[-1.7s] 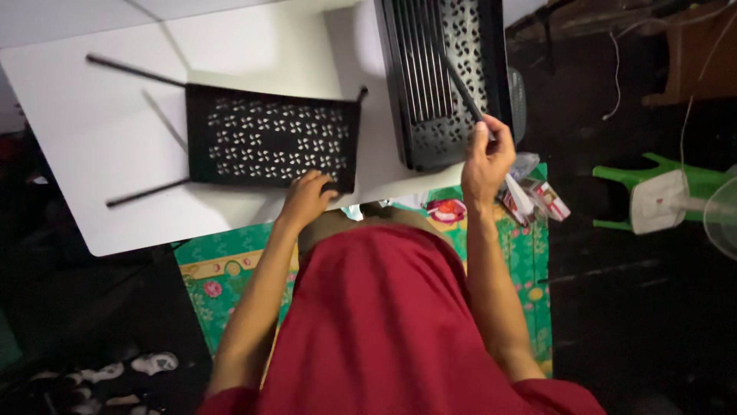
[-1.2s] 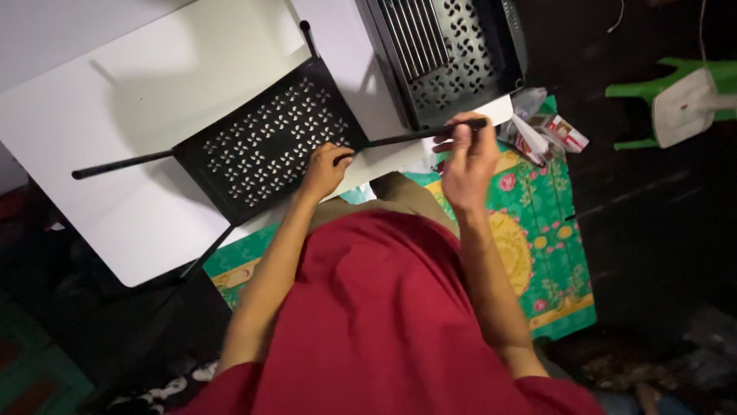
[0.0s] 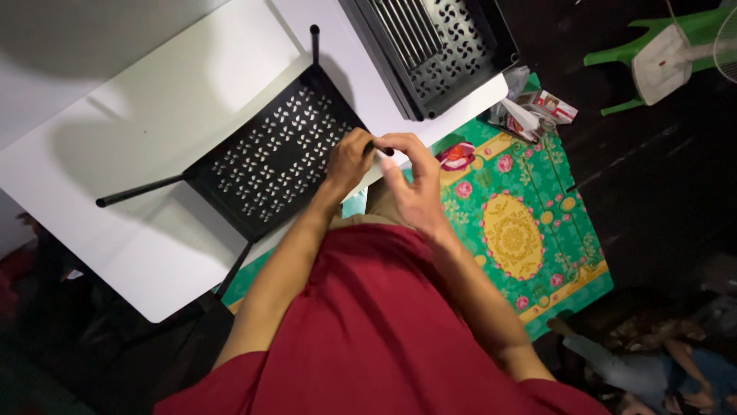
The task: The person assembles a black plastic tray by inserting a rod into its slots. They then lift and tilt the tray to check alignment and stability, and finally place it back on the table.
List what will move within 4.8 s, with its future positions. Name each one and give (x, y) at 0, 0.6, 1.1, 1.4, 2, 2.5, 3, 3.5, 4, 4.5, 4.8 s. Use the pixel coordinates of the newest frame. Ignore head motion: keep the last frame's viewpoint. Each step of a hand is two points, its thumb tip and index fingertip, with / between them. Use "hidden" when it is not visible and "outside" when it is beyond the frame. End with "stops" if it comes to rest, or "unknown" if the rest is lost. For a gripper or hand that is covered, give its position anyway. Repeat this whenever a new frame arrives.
black rod: (380, 145) (379, 146) (394, 148) (402, 160) (398, 152) (402, 150) (398, 164) (404, 162) stops
left hand: (375, 147)/(374, 140) (374, 144)/(369, 142) (375, 150)/(371, 136) (364, 158)/(371, 137) (364, 156)/(370, 141) (364, 155)/(372, 144) (367, 158)/(360, 136) stops
right hand: (382, 159)/(383, 146) (379, 133)/(389, 157) (391, 138)/(389, 156) (403, 146)/(400, 168) (388, 141)/(394, 158) (387, 137)/(394, 155) (387, 151)/(393, 170) (392, 159)/(402, 173) (398, 150)/(404, 172) (385, 153)/(408, 168) (401, 139)/(401, 161)

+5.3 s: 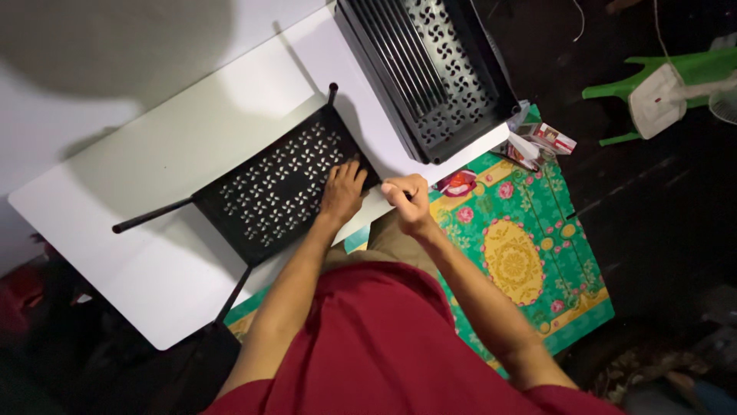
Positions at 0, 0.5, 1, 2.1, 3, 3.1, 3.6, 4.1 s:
right hand: (386, 190)/(401, 202) (390, 191)/(391, 203) (384, 204)/(402, 214) (379, 183)/(389, 206) (377, 176)/(391, 199) (376, 184)/(392, 199) (377, 184)/(385, 194) (379, 197)/(399, 198)

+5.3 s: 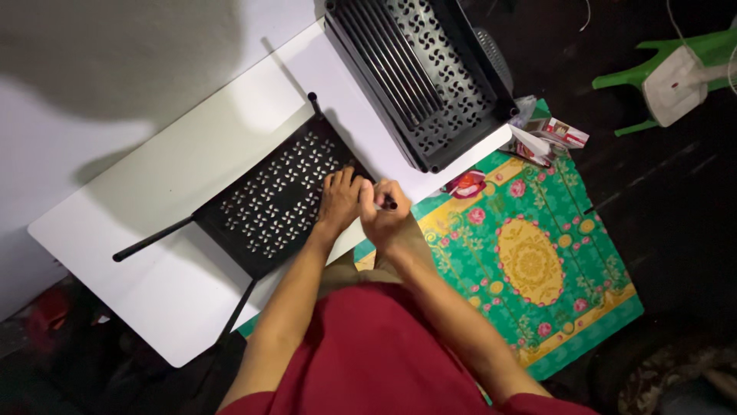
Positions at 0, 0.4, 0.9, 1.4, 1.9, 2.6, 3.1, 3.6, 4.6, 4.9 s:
black perforated tray with legs: (283, 196) (283, 193) (283, 193) (281, 190) (280, 191) (281, 191) (277, 191) (278, 189) (271, 193) (270, 188)
black rod: (385, 198) (385, 197) (385, 194) (382, 193) (380, 191) (383, 192) (375, 195) (376, 189) (370, 202) (369, 192)
left hand: (367, 192)/(361, 181) (364, 195)/(362, 177) (363, 191)/(361, 179) (361, 189)/(357, 175) (356, 190)/(358, 179) (362, 186)/(360, 176) (357, 185)/(356, 173) (351, 192)/(358, 174) (363, 192)/(352, 171) (363, 193)/(354, 172)
right hand: (365, 181)/(378, 197) (367, 198)/(386, 202) (369, 185)/(386, 204) (360, 185)/(373, 196) (366, 194)/(387, 198) (364, 186)/(388, 203) (359, 182)/(374, 200) (357, 189)/(383, 199) (354, 199)/(368, 212) (350, 196)/(376, 206)

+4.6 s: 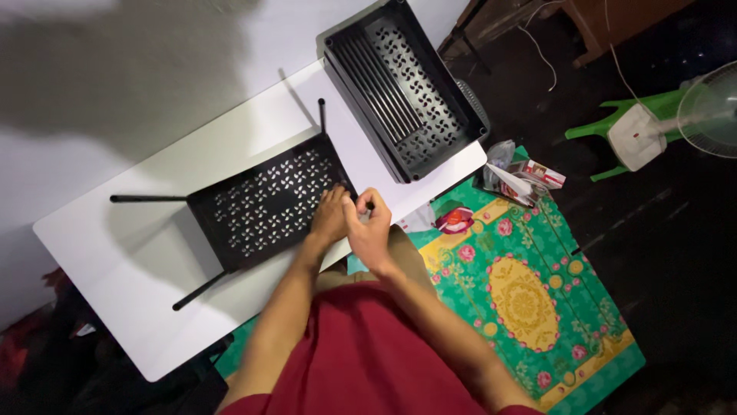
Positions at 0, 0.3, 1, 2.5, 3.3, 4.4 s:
left hand: (358, 209)/(349, 190) (358, 211)/(351, 191) (353, 216)/(351, 194) (344, 217)/(351, 194) (347, 212)/(352, 202) (361, 206)/(354, 194)

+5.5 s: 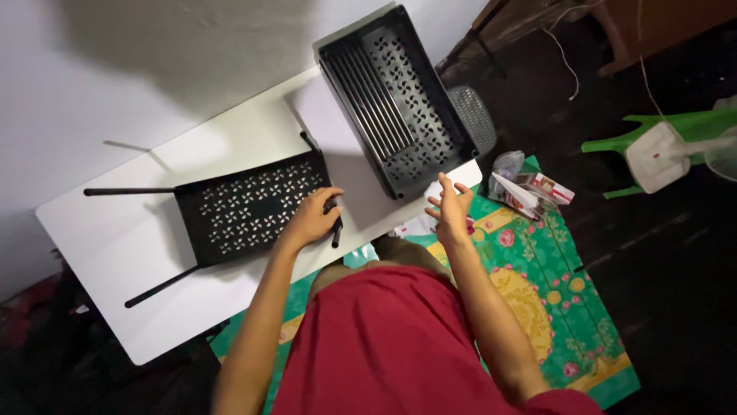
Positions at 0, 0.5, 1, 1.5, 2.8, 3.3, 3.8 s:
black perforated tray without legs: hidden hidden hidden hidden (417, 114) (403, 132) (462, 104)
black tray stack holding spare rods: (397, 101) (403, 105) (407, 106) (407, 105) (409, 118) (401, 130) (398, 132)
left hand: (338, 211)/(340, 194) (426, 224)/(421, 198) (399, 177)/(368, 171) (403, 171)/(371, 160) (401, 174)/(382, 163) (389, 193)/(370, 167) (386, 206)/(364, 174)
right hand: (440, 178)/(454, 183) (428, 181)/(417, 186) (431, 176)/(426, 181) (432, 175)/(424, 179) (441, 186)/(442, 178) (451, 173)/(443, 161) (494, 166)/(517, 157)

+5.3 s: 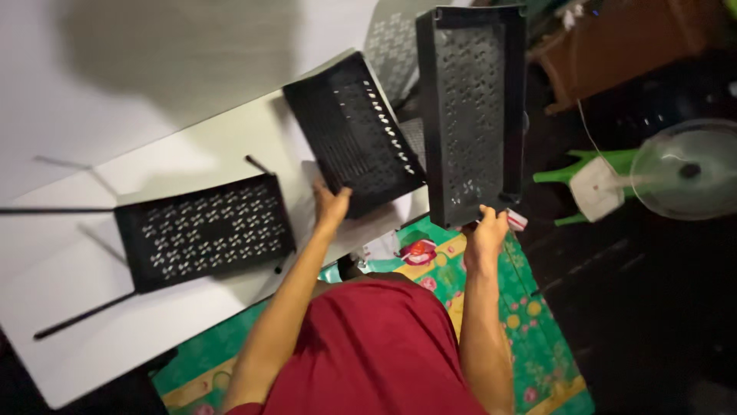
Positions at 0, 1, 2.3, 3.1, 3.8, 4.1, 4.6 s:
black perforated tray without legs: (472, 115) (295, 120) (167, 236) (168, 233) (161, 221) (168, 225) (170, 222)
black tray stack holding spare rods: (354, 134) (290, 149) stops
left hand: (349, 186)/(316, 174) (44, 349)/outside (28, 329)/(47, 290) (82, 332)/(66, 296) (74, 331)/(65, 284) (79, 326)/(84, 288) (93, 319)/(69, 302)
right hand: (484, 207)/(486, 201) (381, 198)/(375, 199) (298, 202)/(284, 189) (309, 183)/(304, 174) (321, 242)/(323, 223) (316, 240)/(319, 223) (328, 238)/(320, 227)

